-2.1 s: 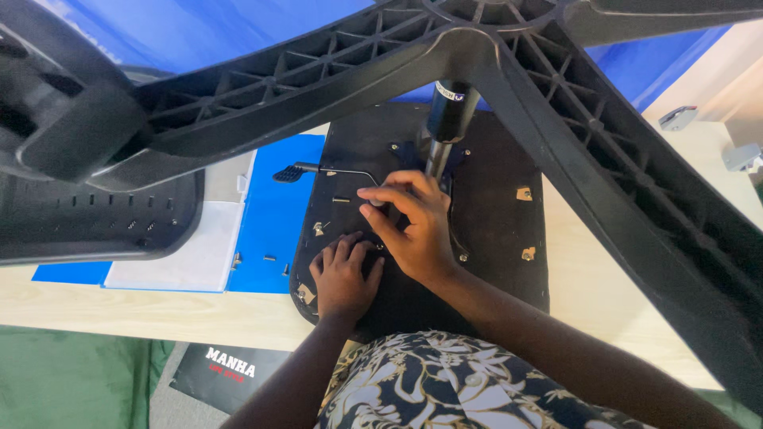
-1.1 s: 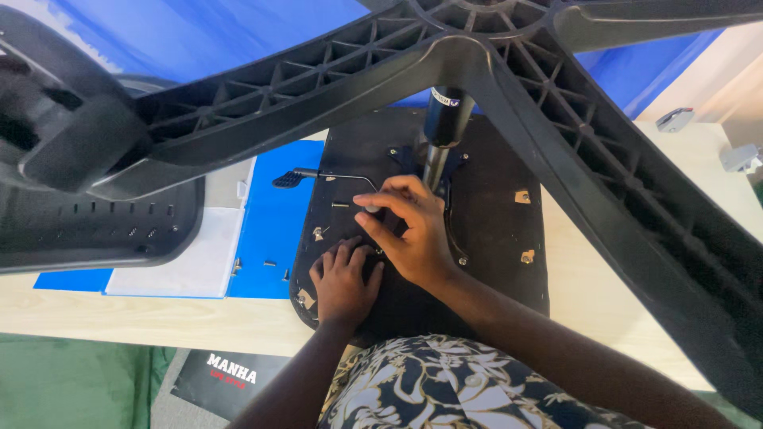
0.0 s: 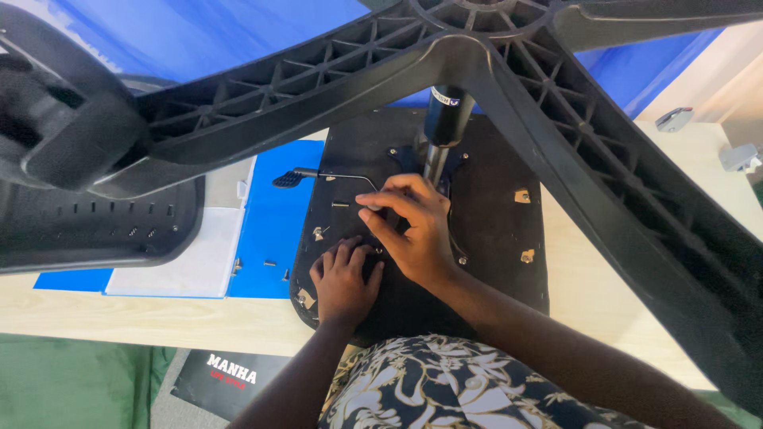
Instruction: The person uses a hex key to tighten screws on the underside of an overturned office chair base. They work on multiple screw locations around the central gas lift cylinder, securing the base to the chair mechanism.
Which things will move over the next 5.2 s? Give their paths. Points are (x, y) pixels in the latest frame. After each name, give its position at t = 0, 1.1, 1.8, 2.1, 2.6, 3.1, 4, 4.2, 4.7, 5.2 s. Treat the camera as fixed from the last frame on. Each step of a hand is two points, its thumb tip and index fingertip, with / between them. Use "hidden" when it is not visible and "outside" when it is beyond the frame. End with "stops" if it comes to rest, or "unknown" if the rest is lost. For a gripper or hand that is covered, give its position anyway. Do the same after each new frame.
right hand: (363, 212)/(363, 195) (370, 214)/(366, 194) (379, 204)/(368, 190) (362, 217)/(362, 199) (365, 212)/(362, 196) (370, 207)/(366, 190) (375, 199)/(366, 184) (372, 201)/(365, 186) (365, 208)/(363, 190) (365, 208)/(365, 190)

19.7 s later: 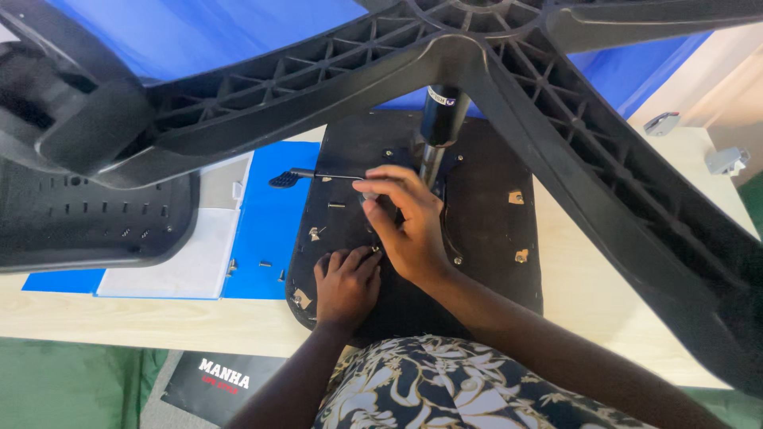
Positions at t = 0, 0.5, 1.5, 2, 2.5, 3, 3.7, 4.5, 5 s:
right hand: (367, 202)/(359, 186) (366, 200)/(363, 183) (365, 201)/(362, 185) (360, 201)/(361, 181) (363, 199)/(357, 185) (360, 197)/(361, 175) (372, 189)/(364, 168) (362, 193)/(363, 175) (364, 194)/(364, 175)

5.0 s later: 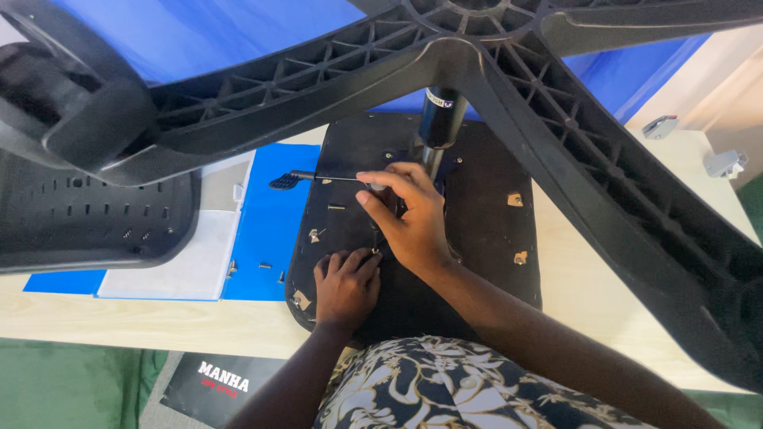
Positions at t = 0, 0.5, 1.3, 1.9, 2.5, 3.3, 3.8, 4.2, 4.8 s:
black-handled screwdriver: (378, 205) (389, 205) (416, 212) (425, 216) (528, 227) (515, 228) (492, 230) (484, 233) (510, 228)
metal screw: (374, 250) (376, 251) (373, 241) (355, 233) (377, 236) stops
left hand: (376, 272)/(377, 255) (375, 273)/(380, 253) (378, 244)/(369, 242) (365, 232)/(355, 226) (460, 284)/(453, 243) (474, 289)/(468, 248) stops
right hand: (365, 195)/(365, 176) (387, 186)/(387, 161) (414, 196)/(414, 178) (420, 218)/(425, 185) (522, 227)/(539, 199) (511, 222)/(524, 204) (497, 220)/(487, 221) (480, 216)/(481, 238) (519, 201)/(518, 211)

